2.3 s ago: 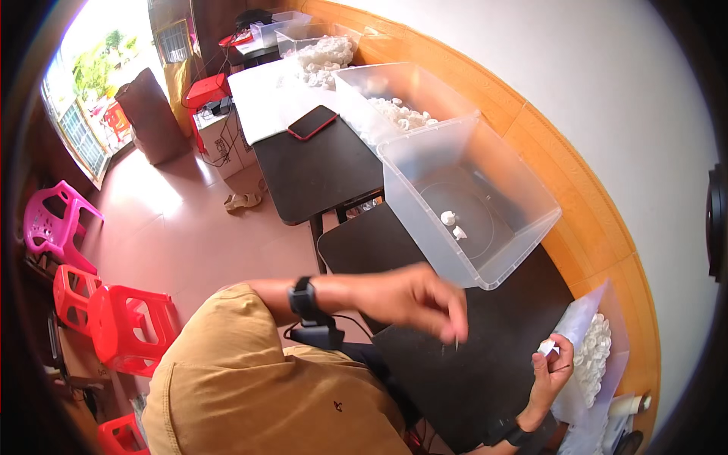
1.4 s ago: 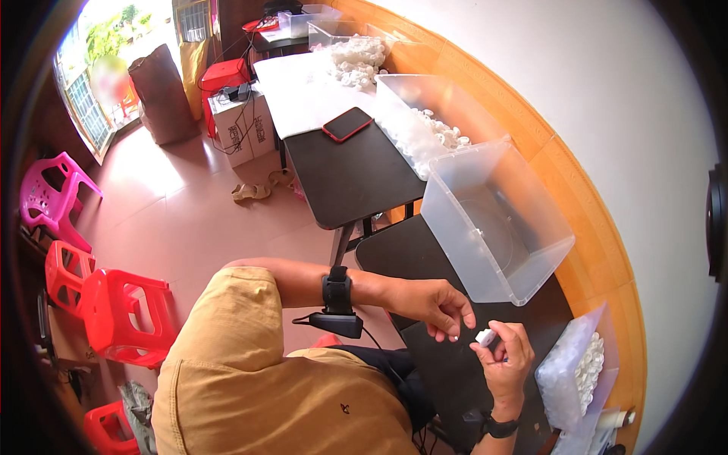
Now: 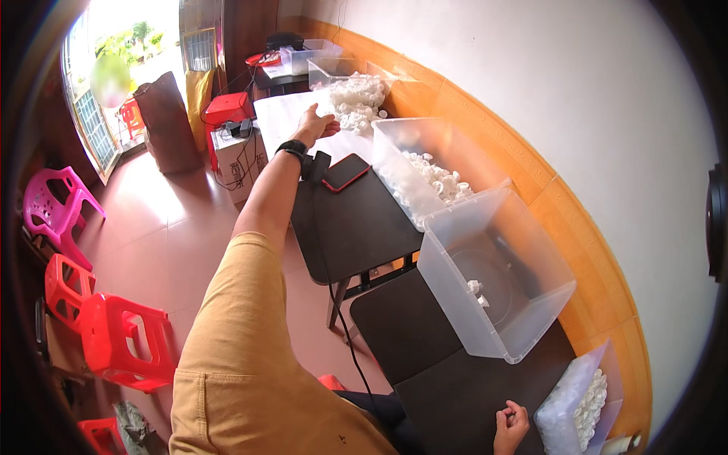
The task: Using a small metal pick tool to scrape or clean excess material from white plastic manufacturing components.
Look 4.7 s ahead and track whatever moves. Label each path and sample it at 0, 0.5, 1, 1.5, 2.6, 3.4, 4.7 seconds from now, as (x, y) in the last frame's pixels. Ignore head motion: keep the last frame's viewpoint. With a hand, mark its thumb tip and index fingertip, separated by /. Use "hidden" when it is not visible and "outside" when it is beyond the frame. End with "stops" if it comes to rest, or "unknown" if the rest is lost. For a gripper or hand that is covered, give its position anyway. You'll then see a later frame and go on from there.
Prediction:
left hand: (333, 117)/(316, 105) (337, 125)/(329, 121) (337, 142)/(341, 128) (488, 295)/(503, 301) (452, 446)/(472, 449) (406, 172)/(404, 155) (533, 401)/(529, 419)
right hand: (500, 411)/(507, 402) (502, 412)/(507, 405) (522, 422)/(526, 415) (583, 426)/(589, 422) (605, 422)/(603, 425) (517, 405)/(517, 410) (514, 417)/(521, 418)

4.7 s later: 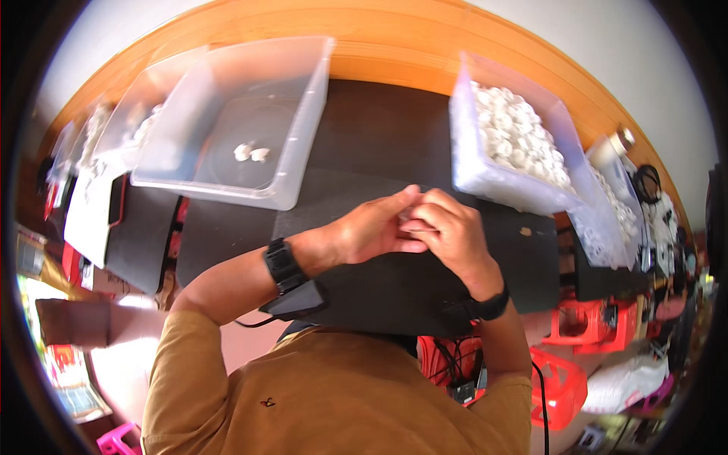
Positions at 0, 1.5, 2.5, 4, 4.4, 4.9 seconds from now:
small metal pick tool: (505, 195) (442, 153) (426, 211) (444, 176) stops
left hand: (408, 187)/(434, 207) (398, 171)/(401, 156) (396, 165)/(402, 163) (402, 177)/(406, 167) stops
right hand: (406, 223)/(415, 217) (411, 170)/(410, 167) (411, 173)/(414, 178) (415, 172)/(417, 171) (417, 172)/(419, 172) (420, 168)/(420, 170)

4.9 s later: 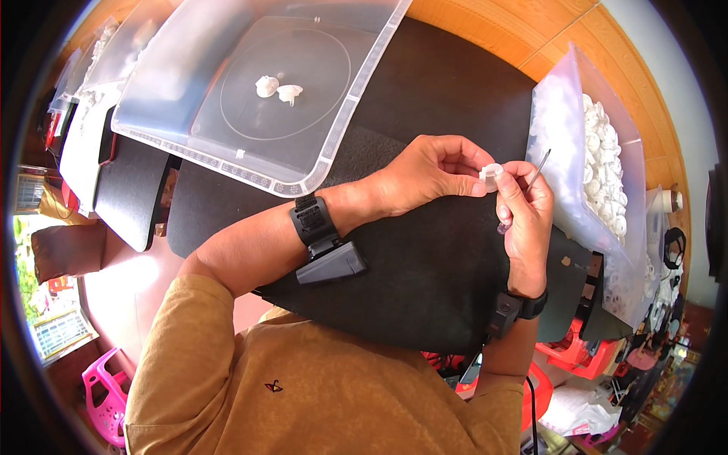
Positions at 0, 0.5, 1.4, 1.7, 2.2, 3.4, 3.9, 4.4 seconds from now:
small metal pick tool: (528, 188) (528, 188) (512, 172) (511, 167) (501, 171) stops
white plastic component: (490, 175) (492, 175) (480, 156) (481, 148) (477, 145) hidden hidden hidden
left hand: (486, 185)/(490, 169) (485, 186)/(491, 169) (477, 165)/(482, 147) (473, 157)/(482, 138) (472, 154)/(480, 137) unknown
right hand: (502, 172)/(499, 173) (501, 175)/(501, 171) (514, 176)/(501, 156) (510, 178)/(505, 146) (504, 182)/(494, 148) stops

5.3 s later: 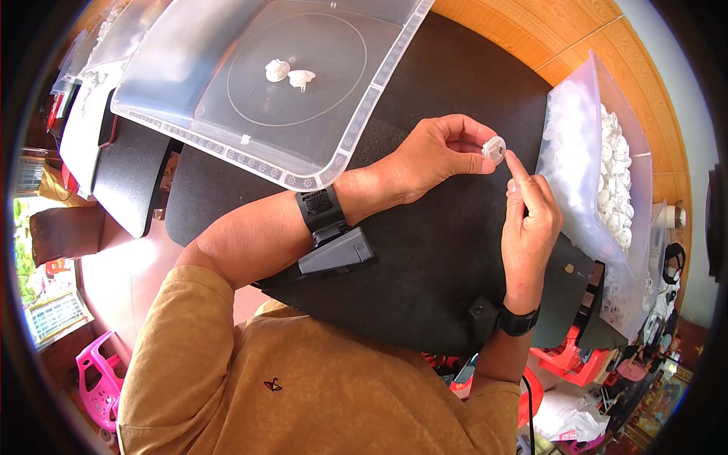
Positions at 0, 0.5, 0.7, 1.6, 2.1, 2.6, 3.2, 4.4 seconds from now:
small metal pick tool: (514, 180) (513, 180) (512, 180) (510, 180) (511, 179) (502, 160) (510, 186) (516, 179)

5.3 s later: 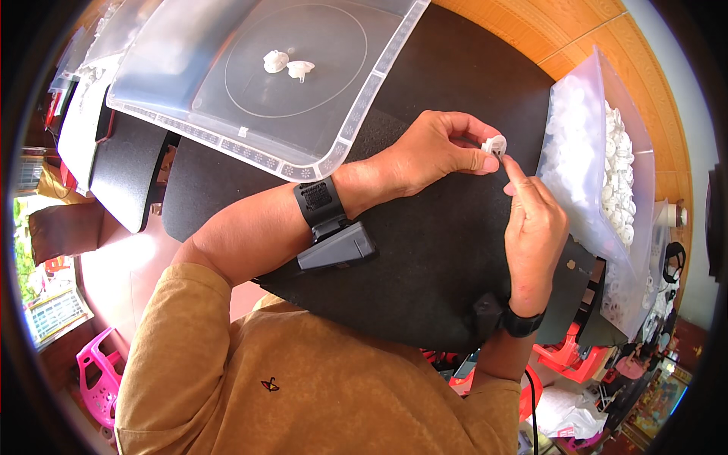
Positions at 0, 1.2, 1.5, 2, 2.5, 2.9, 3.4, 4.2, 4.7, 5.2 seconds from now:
small metal pick tool: (500, 158) (517, 169) (529, 167) (514, 182) (511, 184) (495, 171) (494, 168) (524, 165) (496, 162) (491, 163)
white plastic component: (494, 147) (496, 154) (494, 149) (493, 151) (492, 156) (489, 163) (487, 161) (496, 161) (491, 153) (489, 154)
left hand: (495, 161)/(497, 143) (493, 166)/(498, 144) (492, 159)/(498, 144) (491, 158)/(499, 145) (491, 166)/(499, 150) (486, 171)/(494, 156) (481, 172)/(490, 159) (492, 176)/(502, 153) (486, 167)/(497, 146) (485, 170)/(497, 148)
right hand: (519, 189)/(509, 159) (526, 189)/(519, 174) (532, 183)/(526, 168) (523, 197)/(512, 159) (521, 201)/(508, 162) (515, 197)/(504, 169) (515, 197)/(504, 169) (515, 166)/(507, 170) (513, 195)/(507, 162) (510, 197)/(503, 165)

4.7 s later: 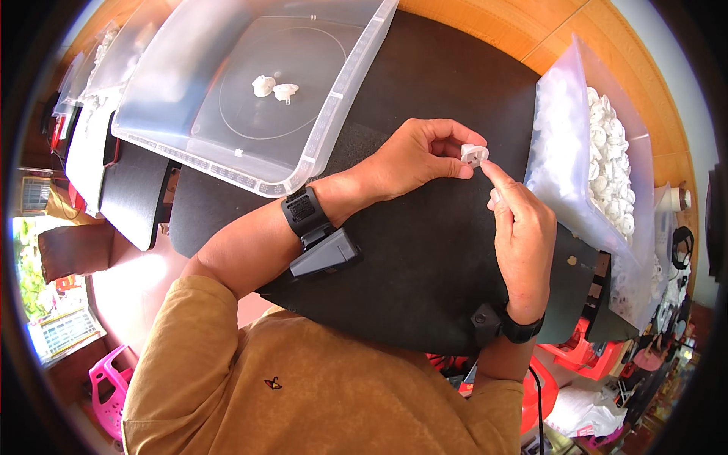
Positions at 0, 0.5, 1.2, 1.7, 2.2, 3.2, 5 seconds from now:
small metal pick tool: (479, 164) (475, 165) (474, 165) (472, 171) (478, 174) (514, 173) (518, 184)
white plastic component: (474, 155) (473, 156) (471, 159) (470, 162) (474, 163) (482, 164) (492, 160)
right hand: (499, 195)/(489, 163) (498, 197)/(486, 166) (498, 200)/(485, 166) (497, 204)/(483, 173) (499, 203)/(493, 173) (489, 171)/(490, 167) (499, 174)/(497, 166)

